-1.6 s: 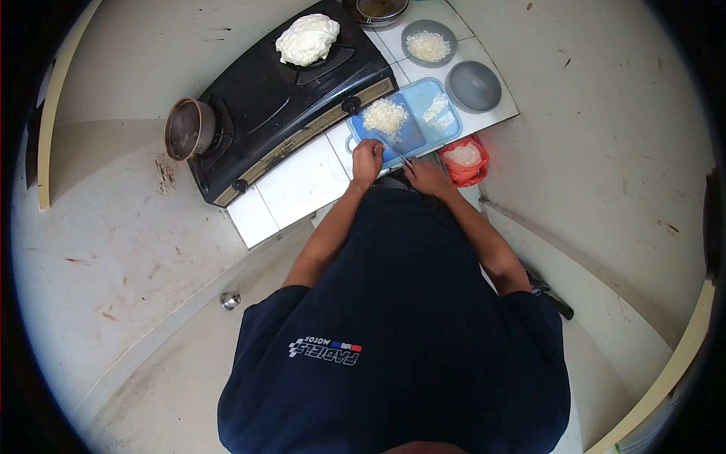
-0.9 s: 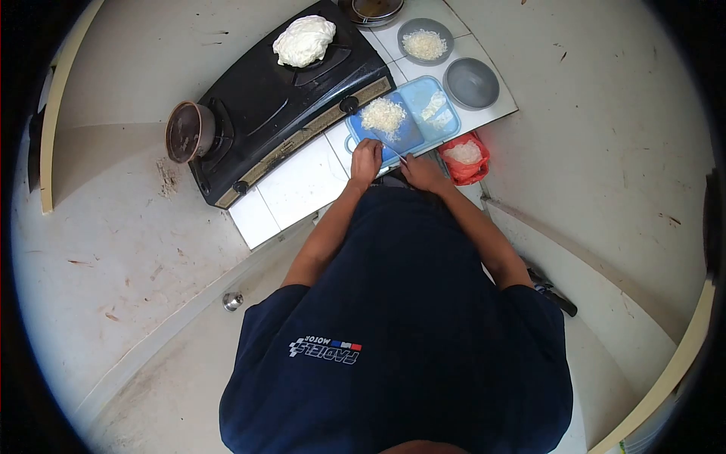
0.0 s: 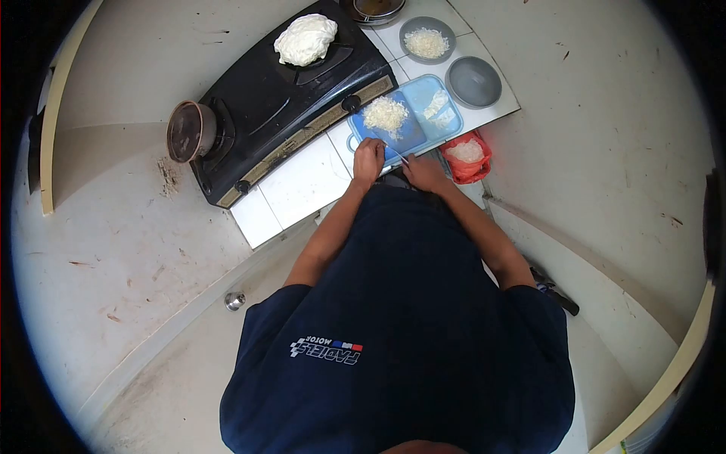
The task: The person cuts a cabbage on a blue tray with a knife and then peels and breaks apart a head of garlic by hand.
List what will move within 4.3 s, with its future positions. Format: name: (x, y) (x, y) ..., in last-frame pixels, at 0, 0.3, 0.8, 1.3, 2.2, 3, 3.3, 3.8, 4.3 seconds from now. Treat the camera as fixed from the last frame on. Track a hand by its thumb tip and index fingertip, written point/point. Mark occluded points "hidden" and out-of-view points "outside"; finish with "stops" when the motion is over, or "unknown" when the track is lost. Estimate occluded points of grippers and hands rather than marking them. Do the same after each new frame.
kitchen knife with red handle: (400, 155) (407, 150) (410, 156) (407, 140) (413, 125) (417, 139) (436, 166) (444, 202) (445, 197)
white cabbage leaf piece: (437, 103) (437, 103) (437, 103) (437, 103) (437, 103) (437, 103) (437, 103) (437, 103) (420, 104)
left hand: (381, 145)/(382, 145) (379, 143)/(381, 141) (373, 146)/(373, 136) (351, 129)/(371, 127) (349, 151)/(354, 147) (375, 152)/(382, 124) (392, 136)/(399, 118) (429, 130)/(432, 118) (423, 109)/(422, 102)
right hand: (403, 168)/(412, 164) (410, 162)/(418, 156) (419, 166)/(426, 160) (417, 145)/(422, 141) (422, 129)/(426, 122) (433, 152)/(434, 144) (441, 179)/(447, 174) (440, 216)/(447, 214) (441, 210)/(449, 207)

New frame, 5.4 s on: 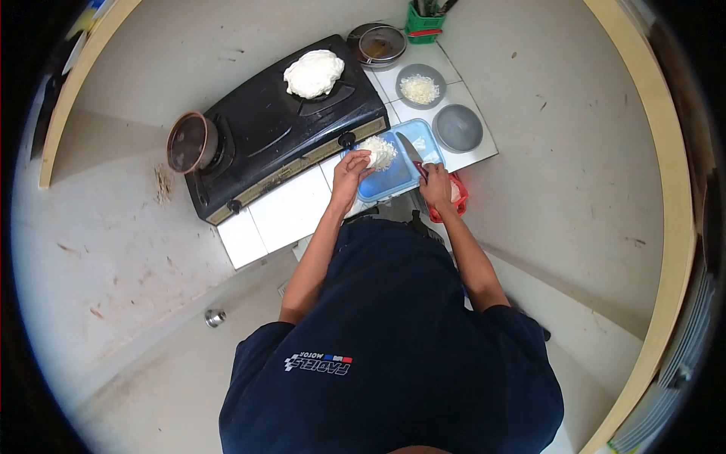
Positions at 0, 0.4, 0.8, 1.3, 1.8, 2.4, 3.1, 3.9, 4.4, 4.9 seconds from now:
white cabbage leaf piece: (363, 162) (374, 192) (344, 195) (316, 190) (310, 170) (321, 152) (316, 148) (314, 149) (315, 153) (320, 150)
left hand: (366, 160)/(369, 154) (367, 188)/(367, 179) (334, 191)/(333, 182) (312, 182)/(308, 170) (312, 181)/(308, 172) (320, 158)/(320, 150) (320, 157)/(313, 143) (316, 157)/(314, 147) (316, 159)/(312, 146) (321, 158)/(319, 150)
right hand: (424, 179)/(427, 167) (378, 192)/(376, 181) (349, 198)/(345, 188) (320, 188)/(321, 184) (317, 174)/(317, 166) (327, 149)/(328, 143) (322, 148)/(323, 141) (321, 146)/(323, 137) stops

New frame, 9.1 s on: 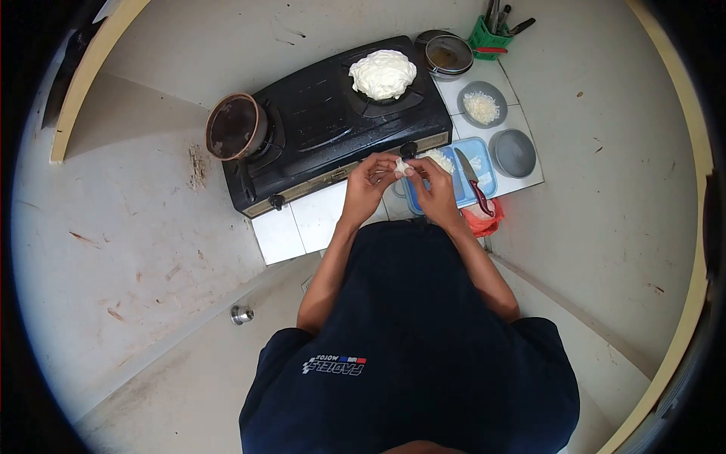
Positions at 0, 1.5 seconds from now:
white cabbage leaf piece: (402, 167) (403, 188)
left hand: (401, 176)/(398, 159) (401, 194)/(402, 186)
right hand: (409, 170)/(409, 166) (410, 190)/(411, 178)

